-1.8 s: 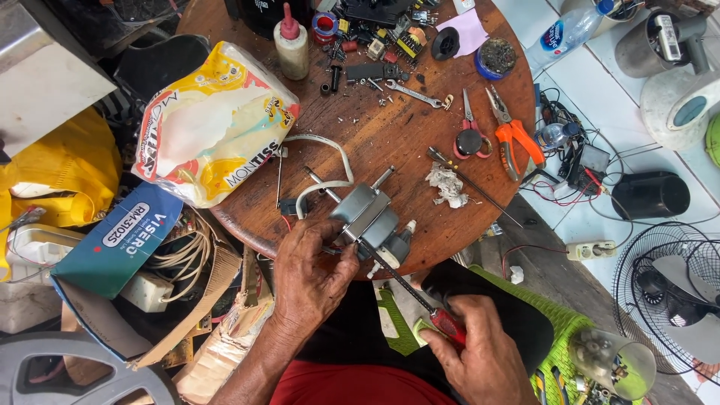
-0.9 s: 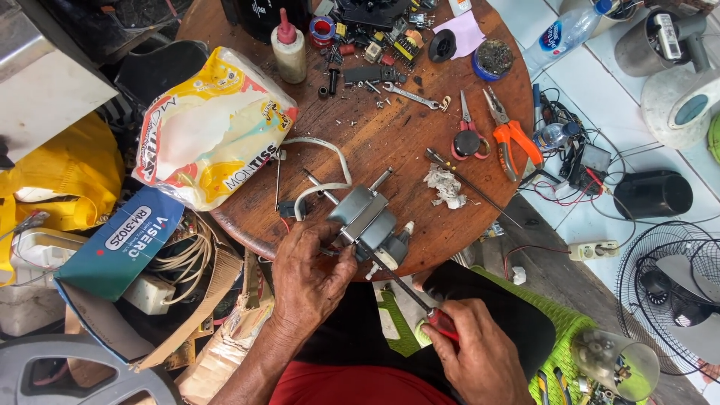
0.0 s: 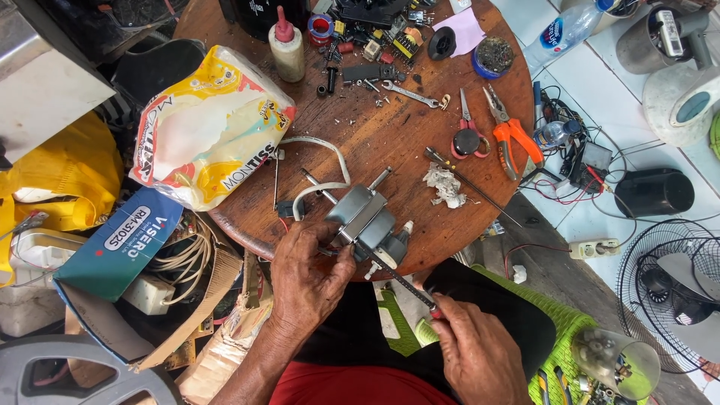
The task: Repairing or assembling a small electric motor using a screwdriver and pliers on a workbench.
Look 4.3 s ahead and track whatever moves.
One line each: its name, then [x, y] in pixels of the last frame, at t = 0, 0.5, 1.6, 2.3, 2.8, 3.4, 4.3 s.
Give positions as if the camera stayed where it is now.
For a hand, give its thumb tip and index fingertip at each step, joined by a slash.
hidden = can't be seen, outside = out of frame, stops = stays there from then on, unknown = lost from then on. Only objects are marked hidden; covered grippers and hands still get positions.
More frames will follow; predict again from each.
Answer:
red-handled screwdriver: [423, 301] [422, 303] [423, 303] [421, 304] [420, 304] [413, 306] [408, 311]
right hand: [433, 327]/[440, 297] [430, 328]/[434, 294] [433, 331]/[440, 303] [428, 334]/[436, 308] [431, 333]/[433, 298] [417, 338]/[424, 303] [421, 328]/[401, 296]

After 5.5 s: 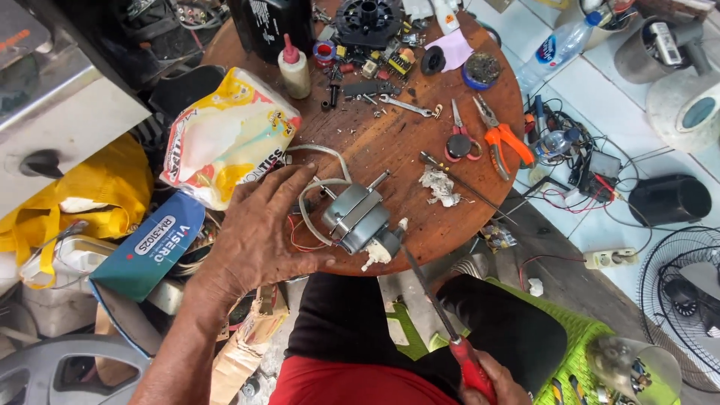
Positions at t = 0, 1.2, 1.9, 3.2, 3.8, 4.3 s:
red-handled screwdriver: [444, 321] [411, 297] [414, 295] [415, 288] [414, 285] [418, 293]
left hand: [332, 265]/[316, 170] [374, 266]/[380, 183] [379, 264]/[369, 186] [373, 263]/[377, 185] [369, 260]/[377, 186] [374, 257]/[380, 182]
right hand: [462, 383]/[460, 358] [436, 340]/[444, 305] [440, 330]/[444, 299] [439, 330]/[440, 291] [452, 310]/[425, 288] [451, 336]/[436, 292]

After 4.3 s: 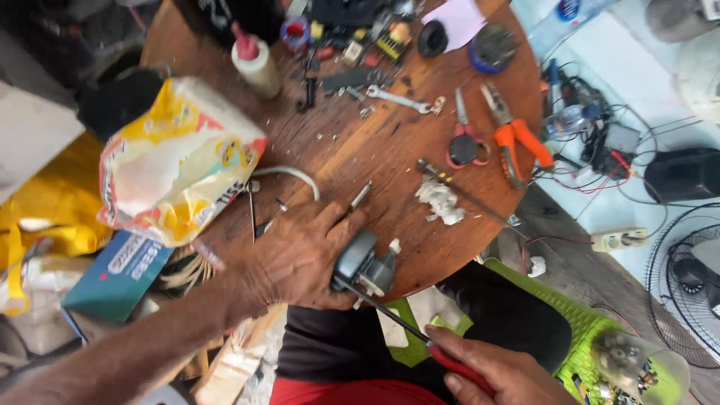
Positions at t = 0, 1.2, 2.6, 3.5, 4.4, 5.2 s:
grey electric fan motor: [353, 256] [358, 259] [330, 237] [258, 228] [285, 229] [298, 249]
red-handled screwdriver: [416, 333] [429, 291] [402, 207] stops
orange-handled pliers: [512, 133] [512, 133] [513, 133] [343, 277] [321, 320] [418, 277]
left hand: [364, 297]/[368, 208] [370, 295]/[361, 210] [344, 271]/[320, 193] [205, 247]/[264, 194] [243, 258]/[297, 213] [235, 288]/[269, 247]
right hand: [453, 380]/[437, 328] [453, 337]/[445, 299] [497, 163]/[524, 129] [341, 319]/[367, 245] [341, 327]/[319, 281] [407, 319]/[404, 268]

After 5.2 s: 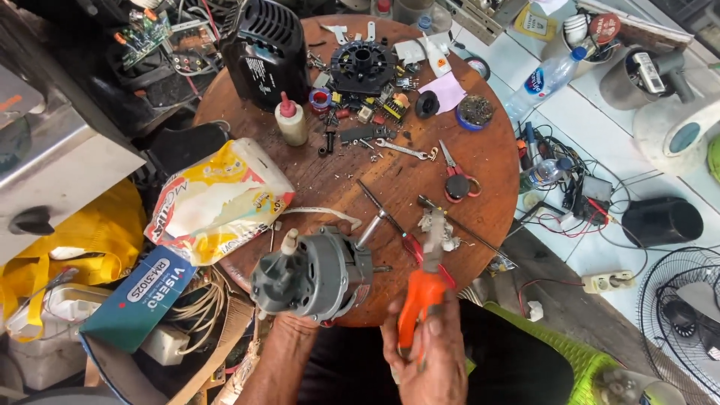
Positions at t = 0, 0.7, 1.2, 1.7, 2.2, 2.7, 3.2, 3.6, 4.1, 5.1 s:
grey electric fan motor: [315, 275] [298, 276] [357, 262] [376, 263] [373, 263] [378, 264] [371, 268] stops
red-handled screwdriver: [405, 235] [405, 235] [405, 235] [405, 235] [414, 229] [438, 316] [429, 329] [433, 330] [435, 327] [448, 347]
orange-handled pliers: [425, 286] [516, 211] [500, 182] stops
left hand: [259, 308]/[288, 273] [271, 316]/[302, 263] [369, 286]/[359, 227] [379, 292]/[383, 227] [385, 292]/[372, 228] [396, 281]/[375, 230] [387, 282]/[379, 236] [389, 281]/[380, 238] [392, 279]/[380, 234] [378, 302]/[382, 231]
right hand: [418, 319]/[412, 282] [501, 228]/[536, 195] [495, 262]/[503, 246] unknown

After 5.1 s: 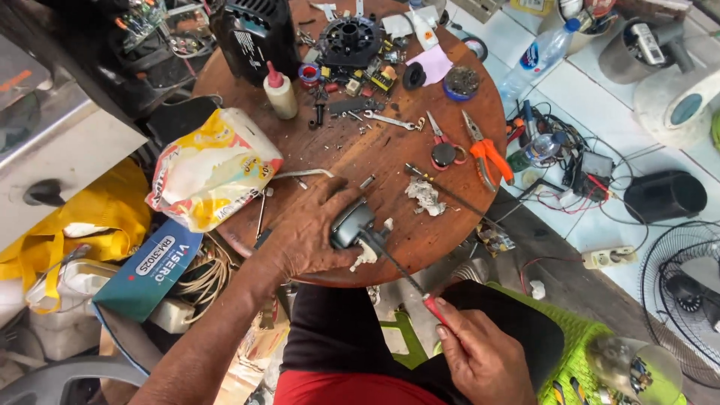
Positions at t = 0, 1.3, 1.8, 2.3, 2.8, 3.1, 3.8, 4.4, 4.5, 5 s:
grey electric fan motor: [352, 225] [354, 220] [352, 216] [351, 214] [354, 222] [355, 231] [336, 222] [352, 217] [355, 215] [362, 226]
red-handled screwdriver: [422, 292] [402, 284] [395, 281] [396, 277] [402, 284] [450, 283] [350, 213] [393, 183] [404, 176] [424, 214]
left hand: [358, 256]/[360, 189] [357, 259]/[356, 183] [360, 252]/[352, 181] [361, 254]/[351, 184] [364, 256]/[350, 185] [358, 267]/[353, 184] [320, 263]/[289, 208] [346, 258]/[328, 217] [359, 258]/[335, 209] [378, 237]/[354, 190]
right hand: [440, 328]/[436, 300] [431, 309]/[412, 298] [422, 321]/[411, 292] [423, 319]/[413, 287] [429, 311]/[413, 288] [434, 319]/[439, 291] [334, 259]/[366, 222] [353, 245]/[379, 218] [365, 240]/[385, 223] [410, 245]/[402, 236]

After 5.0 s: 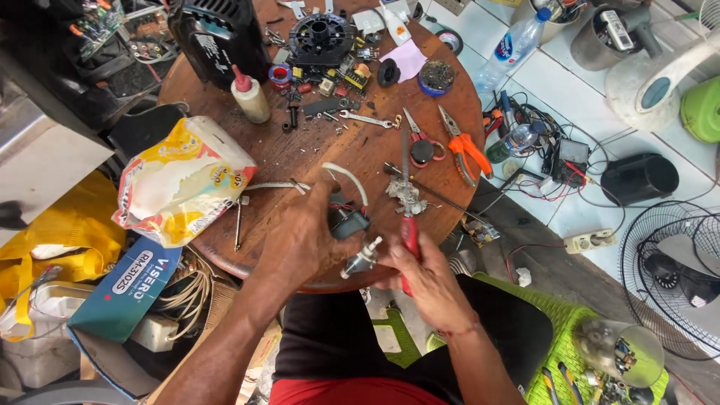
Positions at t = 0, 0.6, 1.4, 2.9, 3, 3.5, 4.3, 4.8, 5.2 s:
grey electric fan motor: [344, 231] [357, 230] [360, 226] [355, 223] [355, 222] [353, 217] [347, 221] stops
red-handled screwdriver: [407, 214] [410, 294] [406, 294] [419, 276] [417, 276] [415, 274] [389, 293] [388, 286] [387, 285]
left hand: [362, 240]/[334, 194] [335, 161]/[332, 171] [374, 249]/[372, 187] [382, 253]/[358, 193] [381, 254]/[358, 195] [378, 254]/[353, 192] [350, 196]/[348, 187] [346, 195]/[346, 190] [344, 191]/[349, 188]
right hand: [394, 247]/[387, 238] [414, 333]/[414, 313] [418, 331]/[422, 300] [441, 302]/[442, 283] [432, 308]/[438, 279] [437, 312]/[428, 281] [418, 329]/[413, 300] [420, 326]/[409, 295] [427, 312]/[399, 286]

